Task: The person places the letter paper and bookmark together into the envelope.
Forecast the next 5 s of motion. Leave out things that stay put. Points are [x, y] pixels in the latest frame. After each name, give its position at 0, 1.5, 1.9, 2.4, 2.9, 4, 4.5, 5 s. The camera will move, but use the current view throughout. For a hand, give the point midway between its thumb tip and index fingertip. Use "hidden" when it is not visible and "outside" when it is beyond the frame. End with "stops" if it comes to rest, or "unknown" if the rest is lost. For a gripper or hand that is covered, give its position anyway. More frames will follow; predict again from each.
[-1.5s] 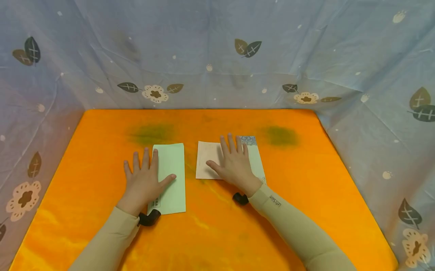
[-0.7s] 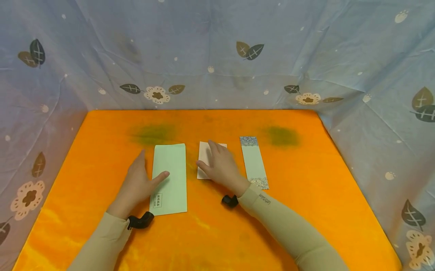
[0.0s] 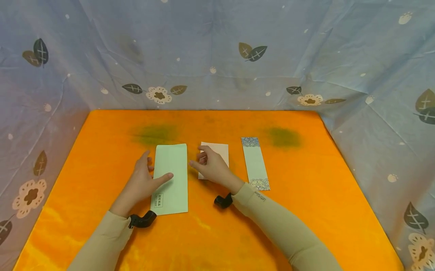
light green envelope: [171, 178] [171, 179] [170, 174] [171, 173] [172, 171] [170, 166] stops
left hand: [158, 162] [162, 169] [157, 160] [158, 156] [168, 157] [173, 162] stops
right hand: [194, 155] [187, 164] [190, 158] [193, 158] [194, 159] [195, 159] [199, 157] [204, 154]

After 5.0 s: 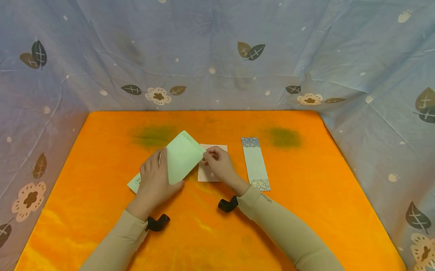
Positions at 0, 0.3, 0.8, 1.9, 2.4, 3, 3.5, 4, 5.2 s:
right hand: [204, 155] [204, 155] [197, 160] [214, 151] [223, 147] [223, 150] [224, 152] [223, 152] [229, 150]

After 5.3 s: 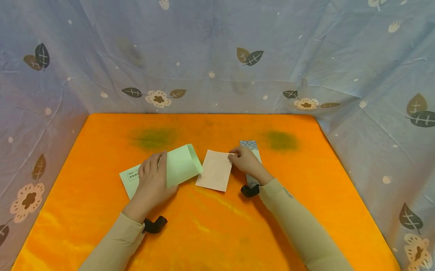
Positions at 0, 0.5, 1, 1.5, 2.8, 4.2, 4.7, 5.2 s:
light green envelope: [162, 172] [162, 171] [165, 171] [168, 173] [172, 174] hidden hidden hidden
folded pale pink letter paper: [215, 170] [223, 170] [231, 151] [231, 147] [222, 147] [220, 151] [217, 153] [216, 153]
left hand: [171, 170] [172, 169] [175, 169] [178, 170] [181, 172] unknown
right hand: [229, 155] [240, 158] [253, 149] [254, 148] [245, 149] [242, 153] stops

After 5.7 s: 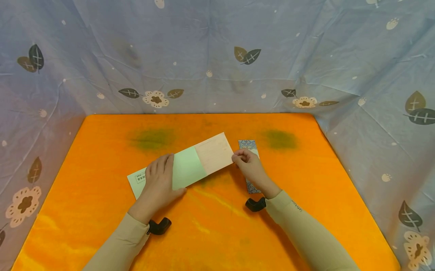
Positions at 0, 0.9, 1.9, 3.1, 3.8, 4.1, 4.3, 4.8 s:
right hand: [233, 157] [229, 160] [225, 162] [220, 164] [217, 166] [216, 168] stops

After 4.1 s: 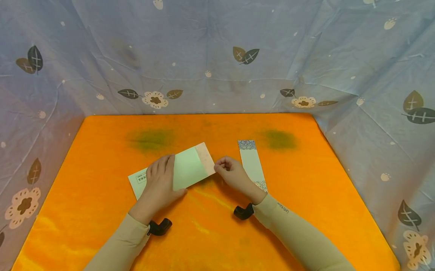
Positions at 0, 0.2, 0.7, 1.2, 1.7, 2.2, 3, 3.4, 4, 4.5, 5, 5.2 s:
right hand: [216, 168] [215, 168] [212, 169] [211, 169] [210, 169] [208, 170] [209, 169] [222, 161] [250, 153] [256, 154] stops

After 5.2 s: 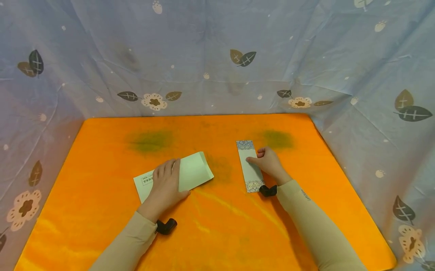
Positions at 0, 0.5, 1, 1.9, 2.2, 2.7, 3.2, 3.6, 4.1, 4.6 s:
bookmark with blue patterned ends: [250, 166] [250, 166] [250, 166] [249, 165] [249, 165] [250, 165] [249, 165] [250, 162] [247, 153] [246, 151]
right hand: [254, 156] [253, 157] [253, 157] [253, 158] [253, 157] [253, 157] [256, 155] [259, 151] [259, 145] [258, 146]

